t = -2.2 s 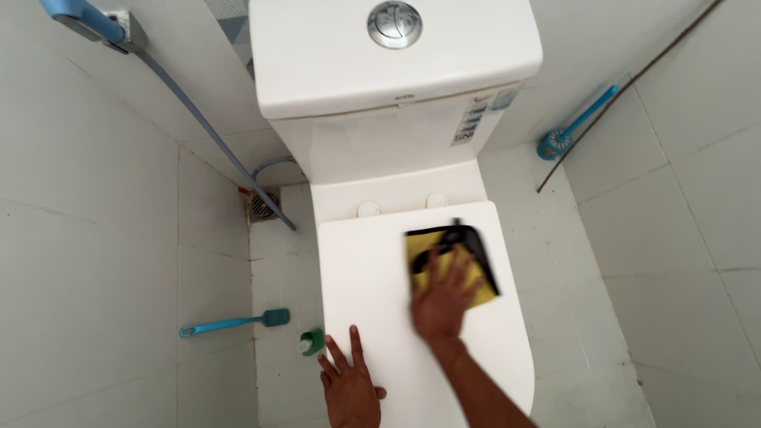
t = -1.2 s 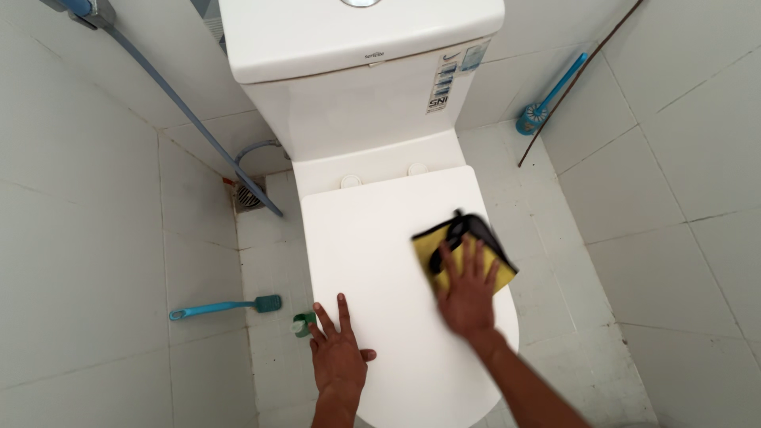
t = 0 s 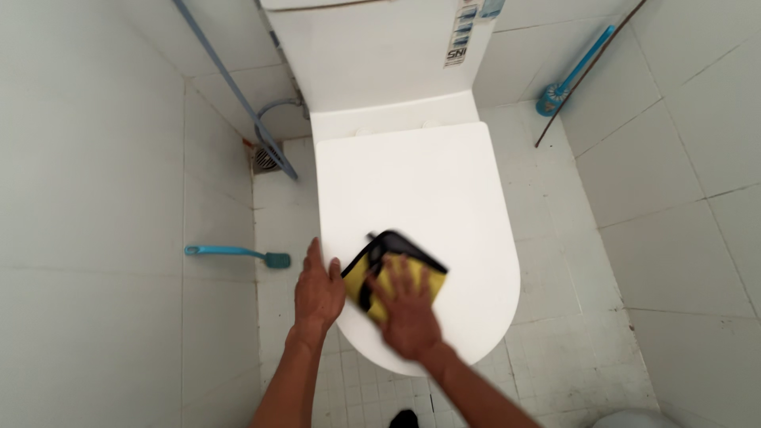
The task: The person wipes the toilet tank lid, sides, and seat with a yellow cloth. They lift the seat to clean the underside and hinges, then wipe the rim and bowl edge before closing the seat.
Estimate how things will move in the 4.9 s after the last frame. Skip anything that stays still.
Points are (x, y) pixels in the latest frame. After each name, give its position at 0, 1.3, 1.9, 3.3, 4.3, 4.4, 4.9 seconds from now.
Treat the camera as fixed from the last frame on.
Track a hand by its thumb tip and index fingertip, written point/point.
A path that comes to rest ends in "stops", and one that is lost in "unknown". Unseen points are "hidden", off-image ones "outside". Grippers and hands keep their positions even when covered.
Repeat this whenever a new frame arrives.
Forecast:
yellow cloth with black trim: (394, 273) (457, 344) (487, 238) (405, 303) (427, 268) (419, 293) (492, 268)
left hand: (338, 263)/(314, 241) (371, 350)/(340, 291) (375, 351)/(342, 294) (373, 354)/(344, 297) (377, 351)/(345, 297) (377, 350)/(345, 296) (354, 330)/(334, 303)
right hand: (373, 316)/(368, 271) (441, 390)/(436, 340) (471, 265)/(483, 224) (392, 351)/(382, 301) (406, 305)/(403, 259) (405, 338)/(395, 291) (494, 310)/(493, 257)

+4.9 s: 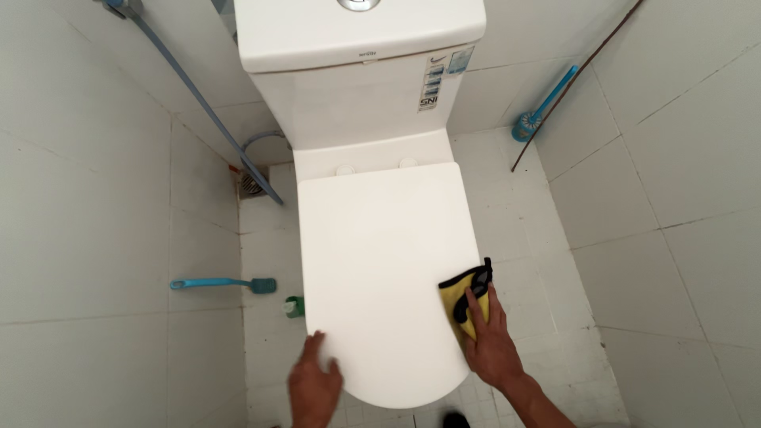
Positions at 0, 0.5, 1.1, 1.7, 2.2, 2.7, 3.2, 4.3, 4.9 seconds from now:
yellow cloth with black trim: (467, 298) (478, 301) (484, 324) (497, 318) (529, 279) (525, 194) (505, 128) (488, 51) outside
white toilet lid: (389, 282) (388, 283) (391, 285) (396, 286) (393, 267) (388, 197) (384, 102) (364, 53) (367, 44)
left hand: (336, 362)/(316, 335) (338, 370)/(316, 368) (327, 352)/(316, 368) (323, 351)/(301, 356) (288, 317)/(274, 315) (257, 212)/(250, 219) (295, 88)/(263, 63) (286, 16)/outside (293, 19)/outside
right hand: (471, 339)/(469, 288) (470, 320)/(482, 280) (477, 329)/(499, 305) (487, 323)/(507, 298) (527, 276)/(516, 279) (534, 164)/(515, 193) (526, 82)/(500, 102) (500, 2)/(486, 41) outside

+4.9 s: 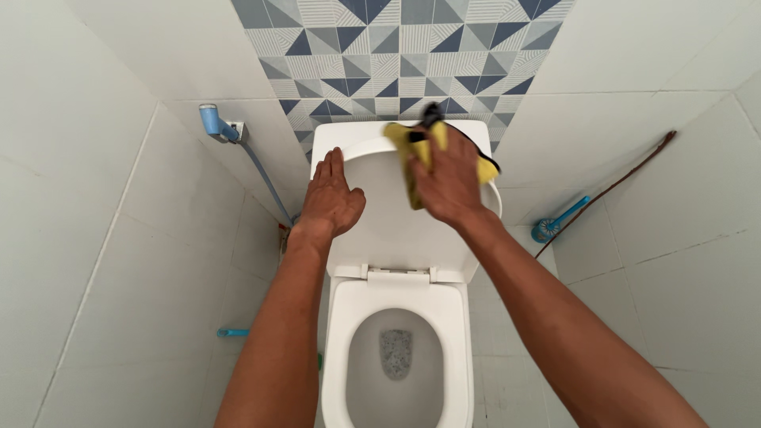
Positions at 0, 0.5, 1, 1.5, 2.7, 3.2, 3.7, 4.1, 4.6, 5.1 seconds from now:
yellow cloth with black trim: (435, 155) (447, 153) (487, 211) (489, 211) (474, 279) (471, 282) (466, 280) (463, 274) stops
white toilet lid: (404, 208) (403, 203) (405, 204) (408, 205) (408, 196) (393, 195) (388, 198) (383, 196) (389, 199) (385, 193)
left hand: (355, 194)/(332, 151) (356, 197)/(332, 146) (353, 198)/(327, 144) (353, 201)/(328, 144) (362, 251)/(354, 238) (403, 272)/(404, 290) (407, 276)/(403, 279) (412, 282)/(400, 279) stops
right hand: (411, 159)/(419, 129) (438, 164)/(446, 129) (484, 213)/(490, 204) (488, 213)/(497, 196) (476, 270)/(479, 266) (469, 271)/(468, 267) (469, 268)/(470, 267) (468, 263)/(467, 264) stops

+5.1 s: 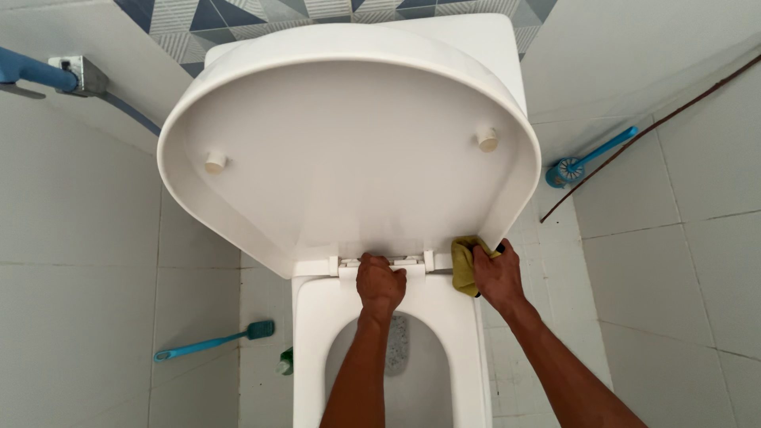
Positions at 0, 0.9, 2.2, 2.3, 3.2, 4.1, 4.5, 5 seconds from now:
left hand: (402, 274)/(388, 270) (396, 272)/(387, 276) stops

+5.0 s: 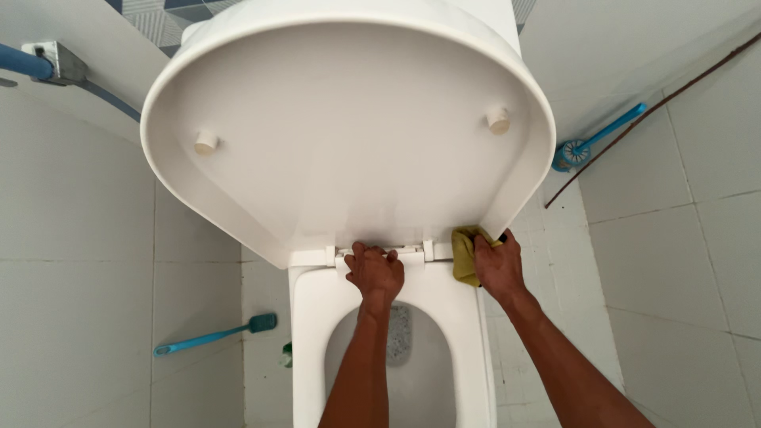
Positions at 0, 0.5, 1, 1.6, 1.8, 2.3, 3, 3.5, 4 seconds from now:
white toilet lid: (352, 133) (352, 134) (352, 136) (348, 136) (347, 138) (349, 132) (345, 155) (347, 151) (346, 176)
left hand: (394, 260)/(390, 265) (396, 265)/(389, 265) (394, 265)/(388, 264) (409, 256)/(397, 271) (422, 251)/(393, 263) (428, 263)/(391, 262) (428, 267)/(394, 267) stops

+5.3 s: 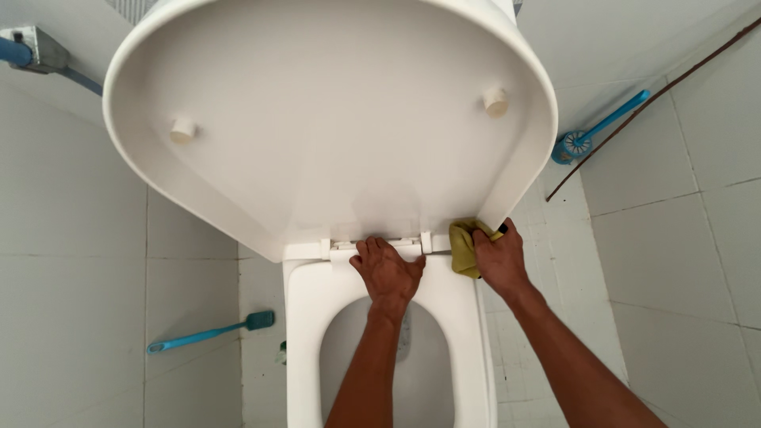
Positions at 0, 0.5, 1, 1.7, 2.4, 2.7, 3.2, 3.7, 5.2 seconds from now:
yellow cloth with black trim: (468, 245) (489, 257) (464, 300) (477, 370) (351, 288) (325, 296) (462, 285) (470, 311) outside
white toilet lid: (338, 119) (375, 131) stops
left hand: (425, 262)/(392, 254) (404, 271)/(386, 243) (316, 323)/(312, 297) (314, 363)/(304, 316) (310, 376)/(305, 326) (308, 375)/(305, 333) (307, 378)/(306, 325) (309, 373)/(302, 323) outside/(312, 415)
right hand: (479, 233)/(481, 220) (497, 262)/(497, 232) (450, 336)/(444, 290) (488, 409)/(454, 362) (339, 326)/(332, 286) (325, 333)/(299, 303) (469, 322)/(427, 283) (479, 348)/(441, 307) outside

